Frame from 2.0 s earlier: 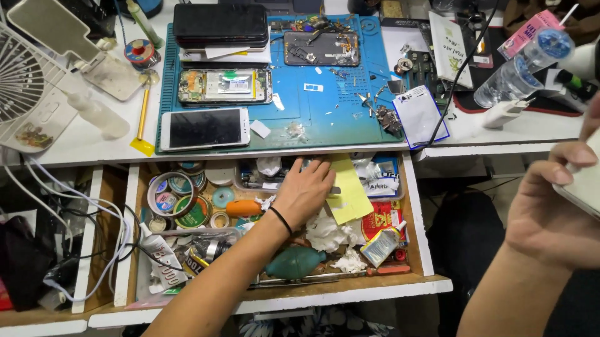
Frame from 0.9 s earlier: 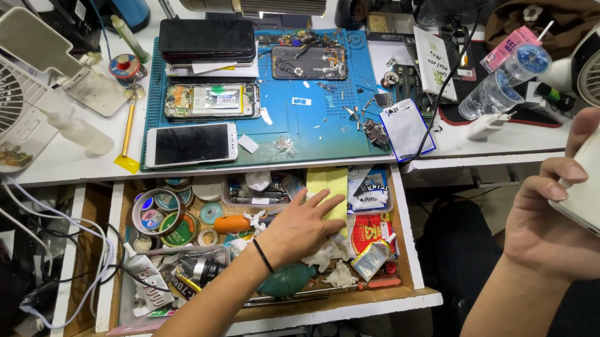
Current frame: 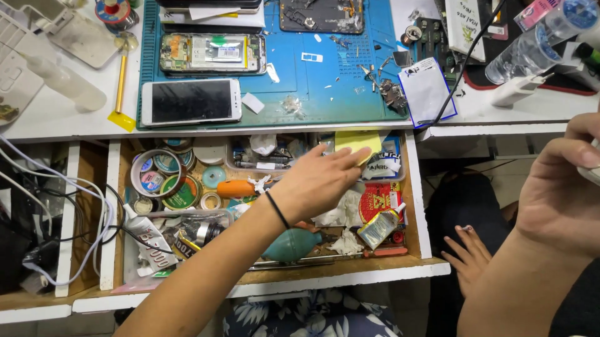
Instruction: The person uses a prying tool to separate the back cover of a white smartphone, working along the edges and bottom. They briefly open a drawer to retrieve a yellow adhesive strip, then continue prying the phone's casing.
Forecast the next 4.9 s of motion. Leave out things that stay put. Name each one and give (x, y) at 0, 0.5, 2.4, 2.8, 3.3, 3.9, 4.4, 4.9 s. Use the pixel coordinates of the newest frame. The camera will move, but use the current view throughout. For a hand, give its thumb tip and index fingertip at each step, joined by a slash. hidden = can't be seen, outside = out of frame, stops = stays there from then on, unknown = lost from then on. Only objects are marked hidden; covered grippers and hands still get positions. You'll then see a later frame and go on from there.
white smartphone: (592, 158) (565, 163) (461, 133) (429, 117) (453, 111) (451, 111) (446, 114) (450, 116)
yellow adhesive strip sheet: (357, 145) (335, 172) stops
flattened silver and yellow glue tube: (380, 228) (380, 228) hidden (183, 236) (178, 237) (172, 237) stops
left hand: (345, 181)/(358, 172) (350, 233)/(364, 215) (344, 243)/(332, 244) (172, 225)/(180, 220) (172, 218)/(197, 188) (365, 230)/(362, 235) (375, 227)/(364, 234) (284, 177)/(288, 174)

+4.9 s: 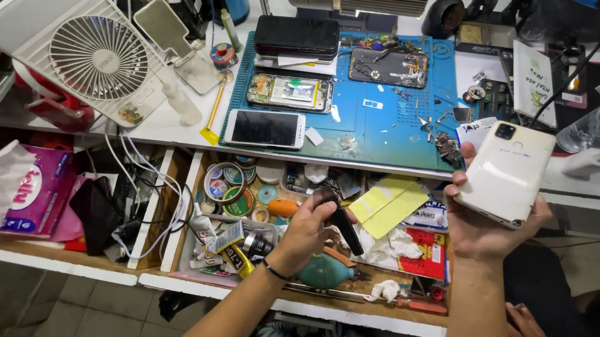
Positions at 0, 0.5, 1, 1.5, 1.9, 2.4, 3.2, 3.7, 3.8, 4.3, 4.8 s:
white smartphone: (504, 173) (501, 172) (498, 171) (475, 157) (429, 157) (445, 161) (445, 162) (454, 173) (456, 175) (454, 174) (460, 177)
black-handled prying tool: (341, 223) (336, 221) (327, 210) (318, 200) (320, 179) (324, 150) (298, 210) (317, 216) (319, 214) (329, 203) (320, 201)
left hand: (333, 204)/(336, 202) (344, 230)/(352, 212) (323, 231)/(348, 200) (329, 207)/(329, 201) (343, 134)/(342, 144) (326, 165)/(316, 155) (296, 218)/(315, 160) (347, 210)/(354, 192) (346, 202)/(362, 189) (351, 191)/(373, 190) (344, 187)/(356, 169)
right hand: (535, 193)/(500, 139) (530, 190)/(496, 139) (527, 189)/(495, 138) (505, 175)/(473, 121) (457, 172)/(433, 128) (472, 177)/(447, 136) (444, 172)/(443, 146) (432, 184)/(473, 156) (434, 187)/(473, 157) (433, 184)/(471, 158) (425, 189)/(482, 166)

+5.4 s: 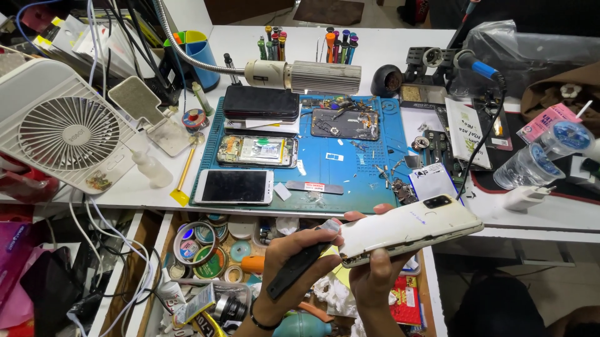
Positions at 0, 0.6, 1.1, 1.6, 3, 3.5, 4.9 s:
white smartphone: (410, 227) (402, 224) (394, 220) (393, 220) (391, 226) (398, 228) (385, 219)
black-handled prying tool: (298, 264) (302, 268) (300, 268) (291, 265) (300, 275) (310, 277) (292, 256)
left hand: (339, 258)/(337, 234) (337, 245)/(332, 228) (337, 248)/(331, 227) (328, 257)/(331, 241) (334, 268)/(333, 253) (343, 262)/(344, 259) (321, 236)/(327, 238)
right hand: (376, 246)/(416, 211) (370, 239)/(405, 212) (385, 230)/(387, 205) (391, 232)/(373, 208) (393, 243)/(367, 210) (403, 247)/(369, 213) (392, 228)/(375, 208)

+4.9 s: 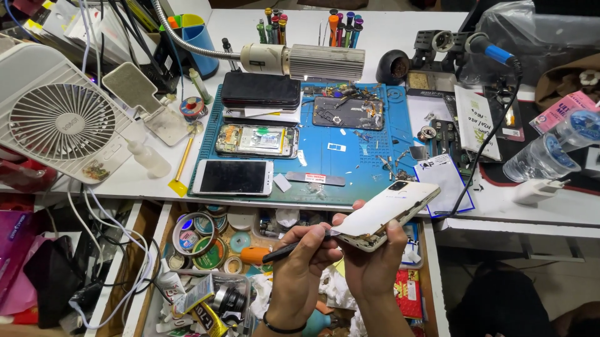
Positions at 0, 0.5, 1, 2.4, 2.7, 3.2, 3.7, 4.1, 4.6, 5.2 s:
white smartphone: (385, 213) (381, 212) (377, 215) (378, 215) (370, 210) (370, 213) (383, 212) (359, 211) (366, 209) (379, 207)
black-handled prying tool: (289, 250) (284, 249) (279, 255) (288, 252) (286, 268) (286, 270) (290, 271) (280, 278) (290, 294) (294, 286)
left hand: (319, 229)/(325, 232) (313, 230)/(318, 233) (303, 237)/(309, 245) (318, 240)/(319, 242) (319, 256)/(310, 253) (315, 250)/(307, 252) (322, 252)/(312, 254) (313, 258)/(310, 256) (316, 265)/(315, 265) (324, 261)/(321, 260)
right hand: (392, 222)/(375, 202) (387, 221)/(353, 206) (377, 224)/(349, 207) (389, 229)/(346, 209) (401, 236)/(357, 189) (394, 240)/(357, 191) (399, 239)/(363, 190) (380, 233)/(349, 187) (393, 213)/(356, 186) (401, 215)/(363, 193)

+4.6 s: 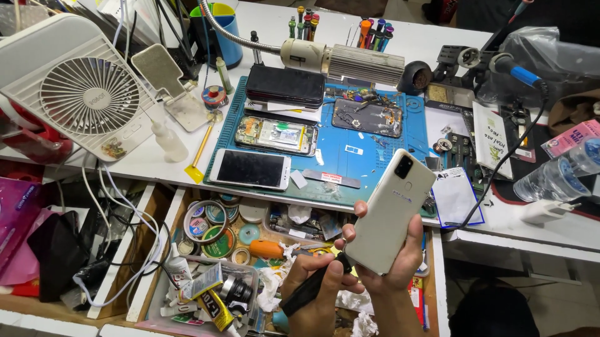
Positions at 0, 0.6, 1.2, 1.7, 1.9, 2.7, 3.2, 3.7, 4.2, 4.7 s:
white smartphone: (390, 212) (404, 211) (406, 213) (388, 213) (391, 211) (386, 208) (378, 206) (376, 207) (375, 209) hidden
black-handled prying tool: (310, 287) (315, 280) (313, 277) (297, 261) (298, 265) (307, 259) (300, 250) (300, 243) (303, 223) (303, 223)
left hand: (336, 262)/(334, 262) (345, 259)/(341, 258) (344, 255)/(342, 255) (332, 255)/(329, 258) (332, 254)/(328, 252) (334, 257)/(339, 246) (330, 242)/(333, 239) (329, 235)/(335, 237) (246, 191)/(251, 177) unknown
right hand: (417, 218)/(381, 189) (427, 221)/(390, 196) (428, 222)/(390, 199) (412, 219)/(372, 192) (413, 221)/(373, 190) (400, 218)/(371, 192) (377, 214)/(361, 197) (376, 216)/(360, 199) (383, 210)/(370, 190) unknown

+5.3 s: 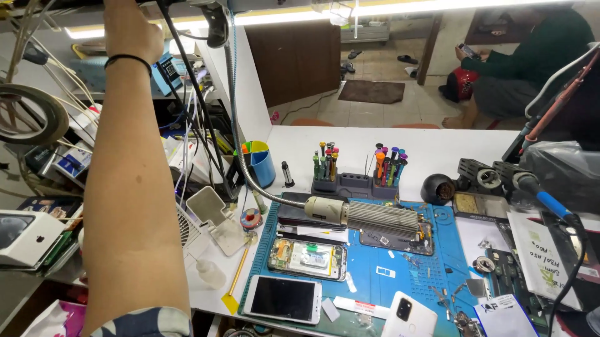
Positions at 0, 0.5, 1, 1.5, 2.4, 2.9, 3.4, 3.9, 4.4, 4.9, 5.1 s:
left hand: (144, 29)/(136, 4) (134, 35)/outside (128, 53)/(123, 28) outside outside outside outside outside outside outside outside

